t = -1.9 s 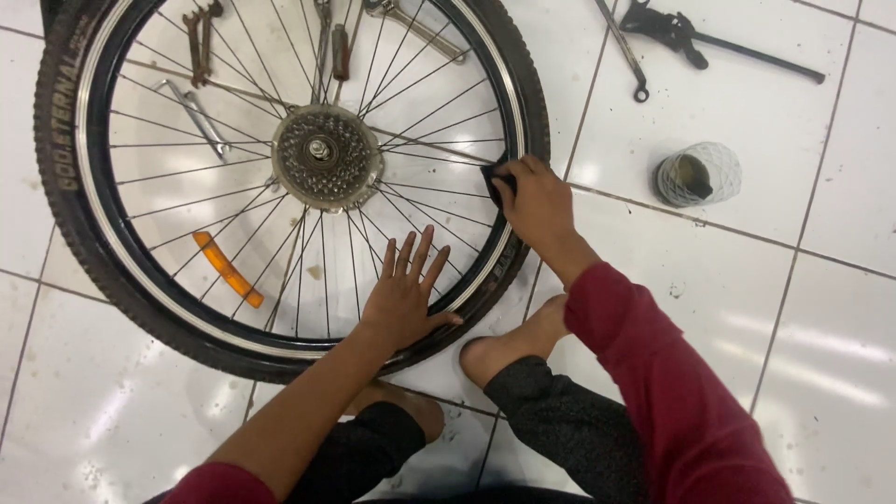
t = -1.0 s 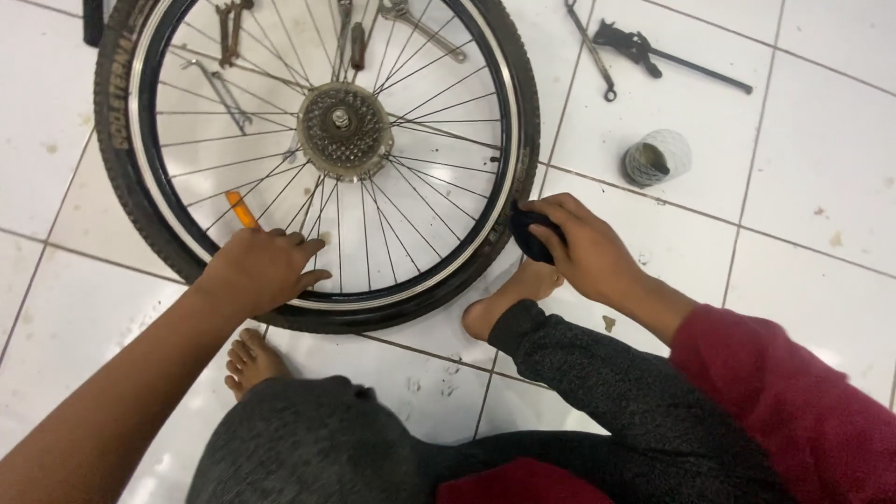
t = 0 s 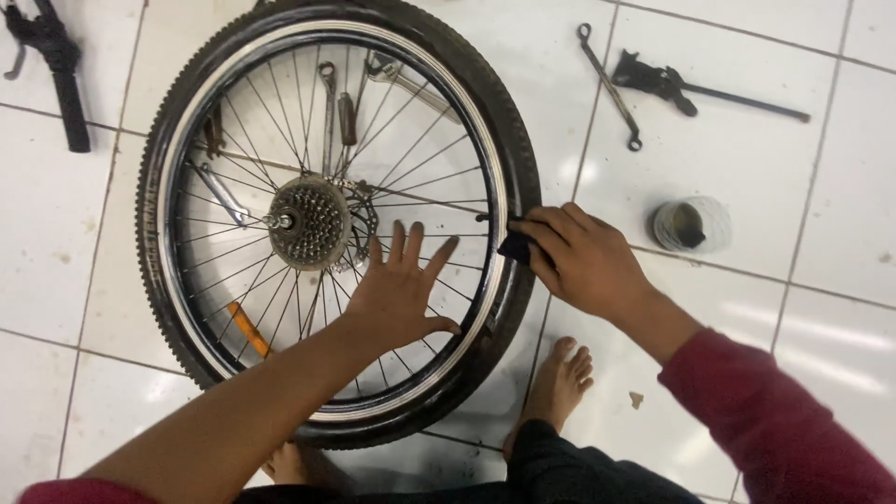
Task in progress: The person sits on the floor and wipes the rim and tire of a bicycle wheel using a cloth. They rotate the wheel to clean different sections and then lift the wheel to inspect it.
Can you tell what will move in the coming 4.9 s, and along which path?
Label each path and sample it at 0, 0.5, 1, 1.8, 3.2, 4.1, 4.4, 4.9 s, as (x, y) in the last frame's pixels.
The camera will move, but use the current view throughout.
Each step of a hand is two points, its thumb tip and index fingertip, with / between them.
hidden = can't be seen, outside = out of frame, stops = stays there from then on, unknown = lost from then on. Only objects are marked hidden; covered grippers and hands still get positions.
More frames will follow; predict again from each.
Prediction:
dark cleaning cloth: (517, 248) (525, 231) (509, 245) (482, 147) (451, 104) (470, 128) (488, 167) (514, 237)
left hand: (459, 323)/(447, 237) (469, 286)/(459, 235) (466, 293)/(463, 251) stops
right hand: (526, 240)/(520, 221) (527, 242)/(525, 225) (518, 247)/(512, 232) (491, 150)/(487, 139) (461, 103)/(459, 90) (480, 130)/(478, 118) (497, 173)/(501, 162) (521, 235)/(520, 226)

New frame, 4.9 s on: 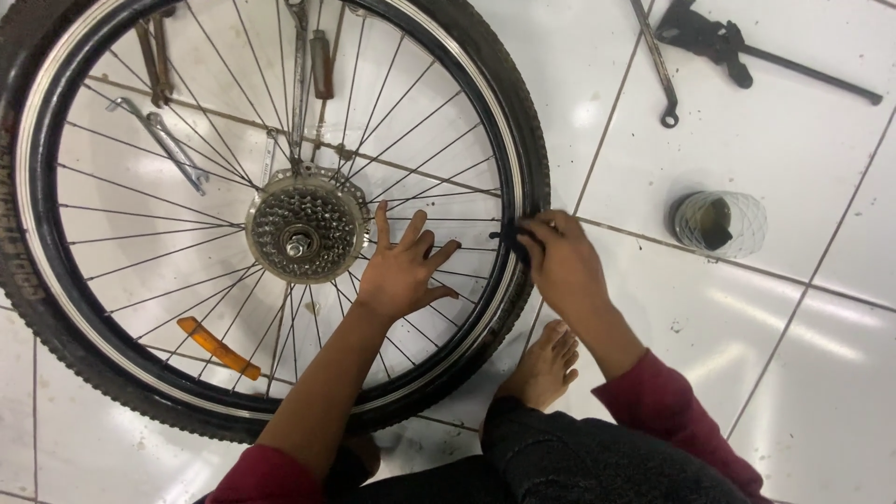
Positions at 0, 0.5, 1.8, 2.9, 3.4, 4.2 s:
dark cleaning cloth: (514, 238) (515, 257) (514, 274) (491, 152) (415, 53) (444, 90)
right hand: (522, 237)/(523, 225) (521, 263)/(519, 252) (515, 266)/(512, 257) (500, 147)/(497, 137) (435, 49)/(427, 33) (461, 85)/(459, 73)

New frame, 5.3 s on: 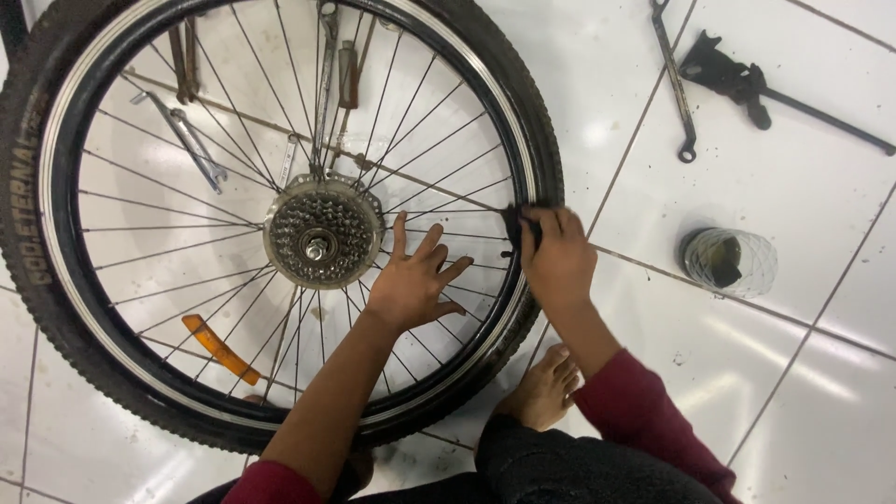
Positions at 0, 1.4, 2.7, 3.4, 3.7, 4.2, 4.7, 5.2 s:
bicycle rear wheel with black tire and gear cassette: (314, 227) (317, 223) (294, 238) (300, 235) (291, 246) (159, 258) (86, 233) (51, 216)
dark cleaning cloth: (519, 227) (611, 221) (629, 226) stops
left hand: (464, 310)/(468, 261) (466, 304)/(468, 260) (208, 281)/(187, 235) (220, 246)/(211, 221) (196, 258)/(189, 237) (51, 316)/(34, 300) outside outside
right hand: (526, 220)/(529, 214) (604, 237)/(634, 218) (372, 269)/(382, 211) (375, 253)/(375, 203) (387, 260)/(381, 215) (305, 282)/(289, 198) (235, 241)/(202, 151) (251, 225)/(216, 126)

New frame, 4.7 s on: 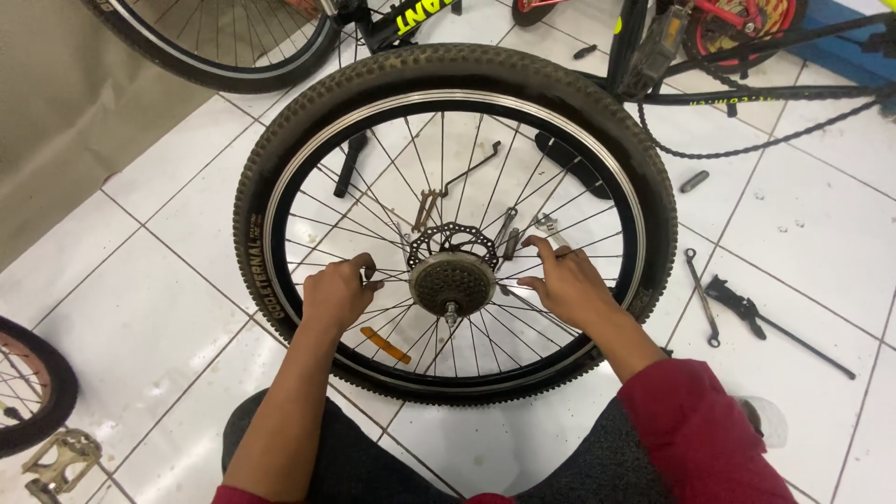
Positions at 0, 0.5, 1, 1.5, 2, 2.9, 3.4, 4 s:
bicycle rear wheel with black tire and gear cassette: (452, 263) (460, 251) (461, 245) (464, 236) (462, 245) (513, 190) (512, 151) (521, 135)
left hand: (373, 287)/(368, 278) (375, 275)/(372, 268) (373, 272)/(372, 266) (385, 273)/(372, 266) (474, 237)/(448, 217) (554, 134)/(500, 37) (572, 109)/(520, 17) (574, 107)/(520, 16)
right hand: (523, 282)/(528, 243) (538, 276)/(550, 235) (545, 267)/(559, 230) (538, 262)/(553, 228) (538, 267)/(546, 232) (532, 122)/(563, 35) (548, 103)/(581, 32) (551, 97)/(586, 26)

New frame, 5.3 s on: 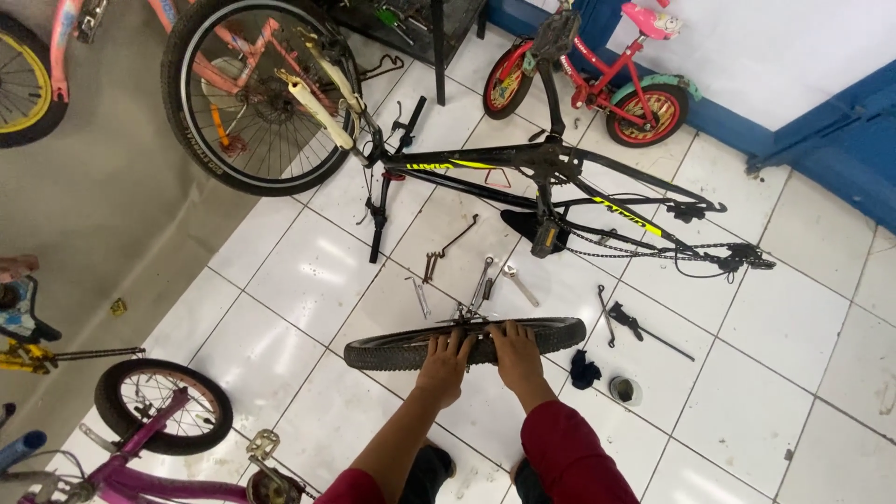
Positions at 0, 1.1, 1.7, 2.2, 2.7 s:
bicycle rear wheel with black tire and gear cassette: (465, 343) (425, 329) (365, 296) (346, 261) (316, 227)
left hand: (453, 379)/(474, 335) (391, 344)/(410, 318) (323, 296)/(343, 269) (311, 255)/(317, 233) (292, 239)/(303, 208)
right hand: (498, 355)/(491, 329) (417, 346)/(422, 332) (351, 320)/(373, 282) (322, 256)/(334, 233) (327, 235)/(326, 210)

